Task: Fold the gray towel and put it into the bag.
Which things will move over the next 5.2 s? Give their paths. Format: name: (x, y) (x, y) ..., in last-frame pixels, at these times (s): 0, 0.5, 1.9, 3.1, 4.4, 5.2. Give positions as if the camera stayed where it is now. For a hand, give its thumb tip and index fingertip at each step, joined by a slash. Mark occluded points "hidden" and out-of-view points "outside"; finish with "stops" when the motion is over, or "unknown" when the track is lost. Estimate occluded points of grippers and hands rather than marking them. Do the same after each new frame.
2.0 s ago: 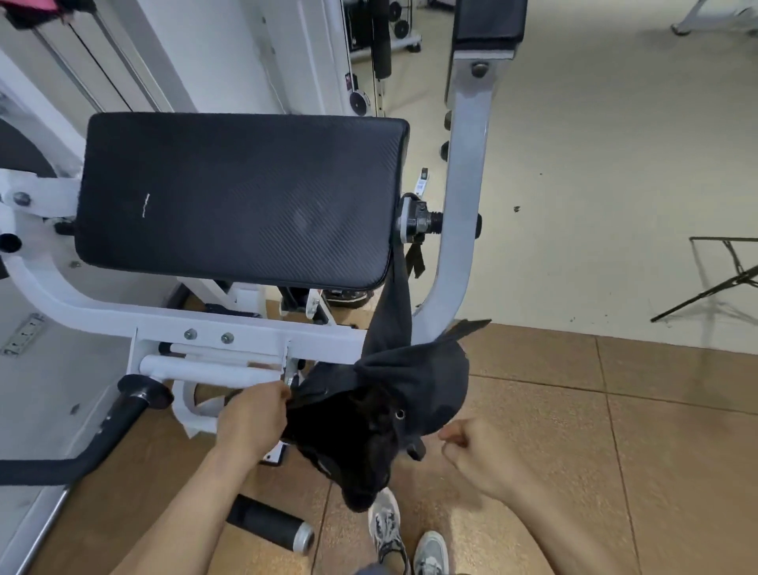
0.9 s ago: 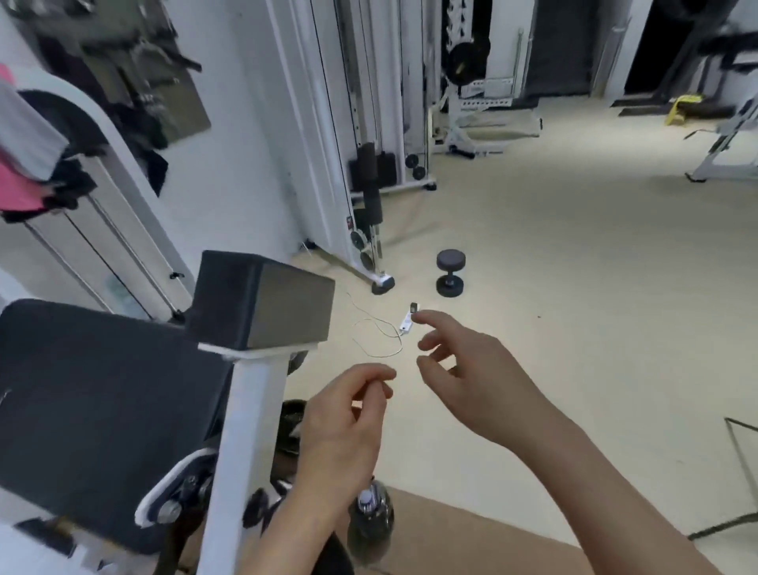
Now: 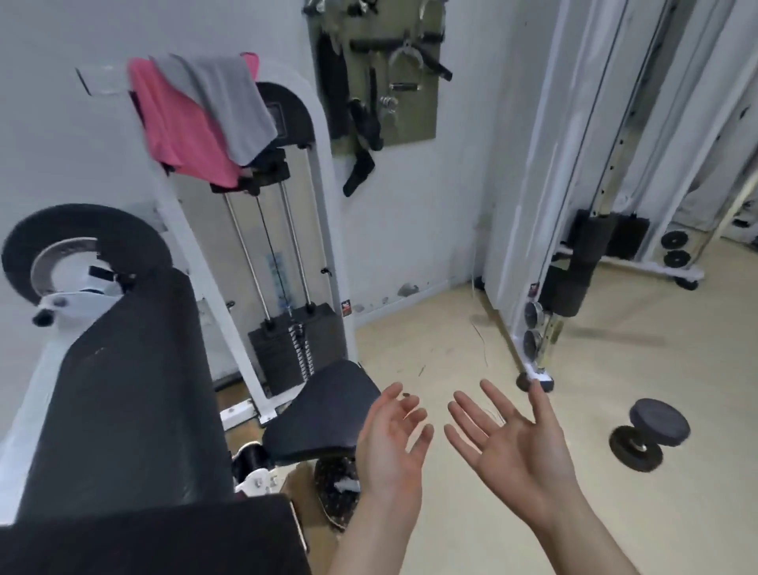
gray towel: (223, 104) (223, 104) (236, 53) (236, 123) (308, 142) (408, 191)
pink towel: (178, 128) (178, 128) (218, 114) (248, 98) (264, 90) (264, 90)
left hand: (402, 399)/(407, 389) (366, 214)/(374, 211) outside (211, 70)/(221, 56) (276, 93)/(286, 91) (380, 193)/(375, 182)
right hand: (523, 376)/(476, 381) (447, 186)/(422, 194) (246, 65)/(247, 70) (242, 67)/(240, 59) (305, 124)/(297, 120) (412, 156)/(412, 163)

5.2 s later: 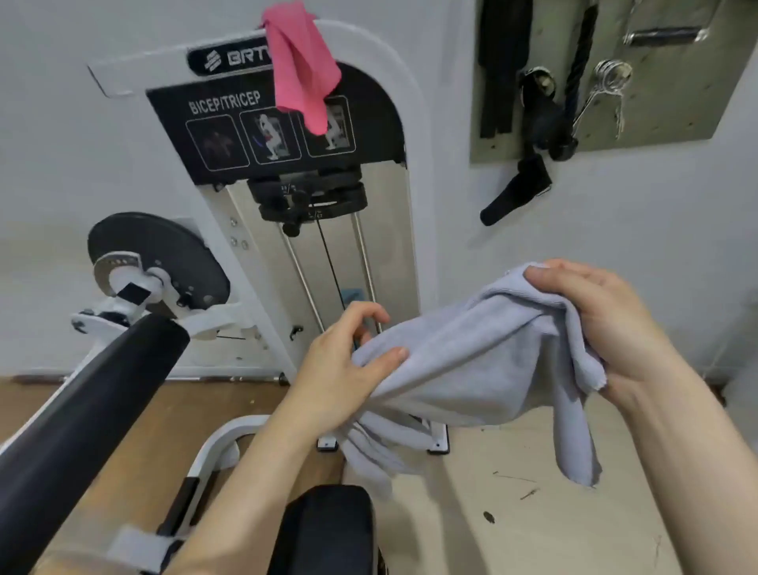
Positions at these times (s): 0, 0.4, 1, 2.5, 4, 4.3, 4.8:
gray towel: (480, 362) outside hidden hidden outside outside outside
left hand: (400, 348)/(392, 321) outside unknown
right hand: (517, 279)/(512, 296) (327, 541)/(344, 519) unknown

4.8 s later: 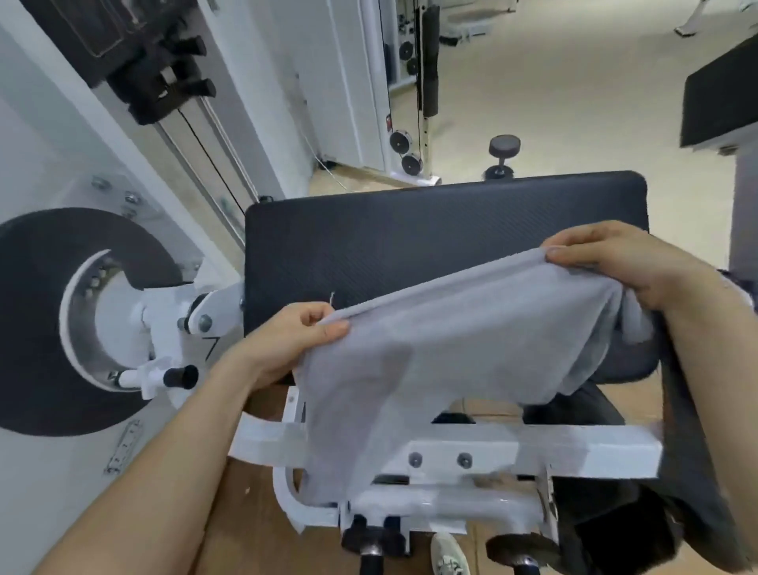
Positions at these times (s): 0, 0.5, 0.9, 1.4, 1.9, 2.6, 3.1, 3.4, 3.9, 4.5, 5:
gray towel: (444, 350) (474, 290) (485, 283) (456, 278) (478, 277) (493, 285) (456, 296) (414, 291) (379, 292) (376, 291) (419, 279)
left hand: (358, 329)/(341, 341) (392, 224)/(374, 236) (410, 207)/(408, 183) (576, 367)/(579, 347) (648, 348)/(646, 354) (344, 306)/(341, 286) (333, 351)/(319, 360) (304, 342)/(286, 353) (244, 347)/(249, 345) (270, 360)/(262, 365) (360, 352)/(357, 345)
right hand: (545, 257)/(536, 261) (581, 172)/(599, 182) (605, 176)/(635, 144) (625, 201)/(642, 195) (638, 170)/(636, 147) (431, 225)/(416, 208) (325, 257)/(322, 253) (300, 197)/(306, 194) (275, 195)/(273, 197) (242, 206)/(269, 206) (336, 165)/(337, 146)

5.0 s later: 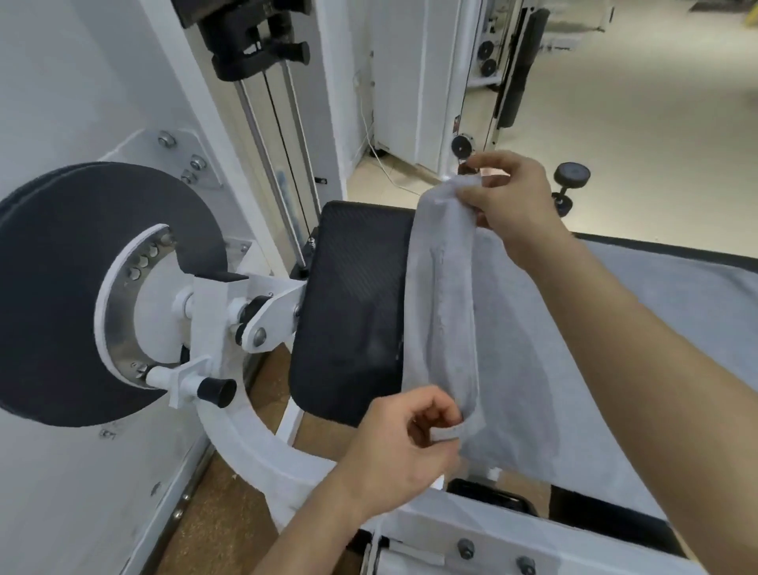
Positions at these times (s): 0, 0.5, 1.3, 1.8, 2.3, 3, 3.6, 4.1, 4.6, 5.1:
gray towel: (557, 368) (649, 377) (632, 385) (509, 345) (513, 355) (541, 358) (533, 359) (530, 369) (549, 408) outside
left hand: (458, 440)/(462, 436) outside (539, 242)/(533, 250) (408, 232)/(413, 207) (582, 225)/(587, 218) (624, 210)/(608, 204) (617, 221)/(604, 211) (611, 254)/(616, 254) (403, 266)/(404, 262) (192, 375)/(167, 385)
right hand: (461, 188)/(465, 163) outside outside/(757, 273) (618, 230)/(630, 202) (579, 444)/(600, 422) (639, 452)/(661, 475) (633, 435)/(648, 434) (629, 433)/(647, 444) (704, 398)/(712, 406) outside

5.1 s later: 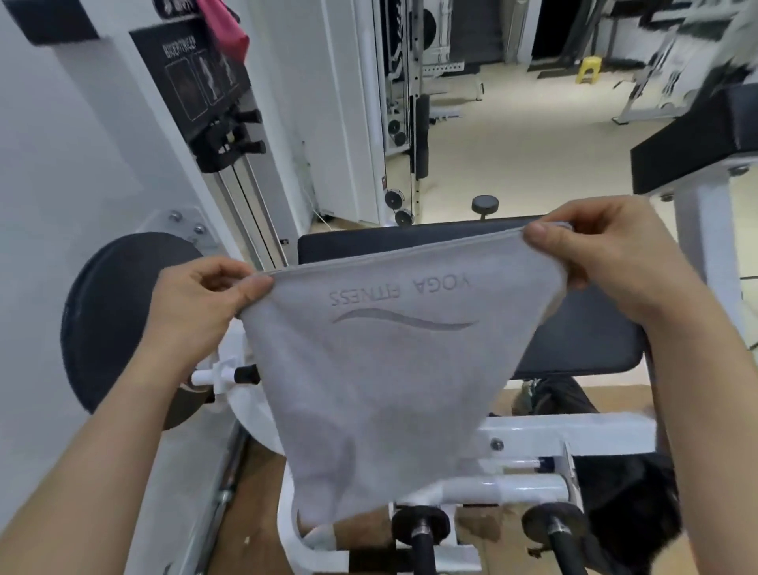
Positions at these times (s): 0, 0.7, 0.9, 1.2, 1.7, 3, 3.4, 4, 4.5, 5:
gray towel: (391, 368) (433, 290) (432, 283) (427, 274) (428, 284) (428, 299) (430, 299) (436, 293) (408, 305) (406, 299)
left hand: (271, 276)/(263, 277) (353, 219)/(356, 220) (352, 213)/(356, 214) (349, 207)/(351, 208) (352, 305)/(351, 303) (354, 324)/(352, 316) (352, 284)/(347, 288) (357, 302)/(349, 292) (396, 374)/(396, 374) (403, 374)/(402, 363)
right hand: (523, 225)/(529, 237) (497, 210)/(494, 215) (489, 201)/(485, 205) (477, 197)/(476, 200) (495, 291)/(492, 292) (490, 297)/(495, 301) (495, 255)/(498, 268) (485, 237)/(489, 239) (379, 244)/(365, 231) (411, 344)/(409, 323)

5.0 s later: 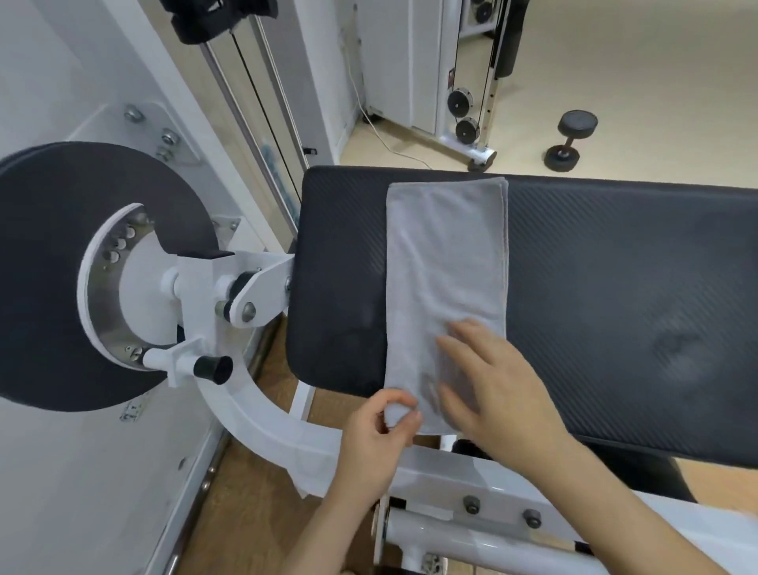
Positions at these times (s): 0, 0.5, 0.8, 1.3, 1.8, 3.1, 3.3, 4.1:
gray towel: (447, 302) (443, 305) (445, 302) (442, 363) (450, 323) (448, 315) (453, 326) (409, 355)
left hand: (420, 412)/(422, 401) (394, 427)/(400, 384) (419, 417)/(439, 384) (415, 460)/(439, 433) (448, 292)/(443, 300) (421, 262)/(420, 241) (427, 274)/(421, 265) (358, 345)/(378, 346)
right hand: (440, 382)/(443, 339) (471, 427)/(461, 388) (470, 429)/(464, 405) (472, 333)/(461, 292) (469, 332)/(476, 270) (493, 263)/(491, 256) (489, 264)/(488, 257) (456, 336)/(445, 309)

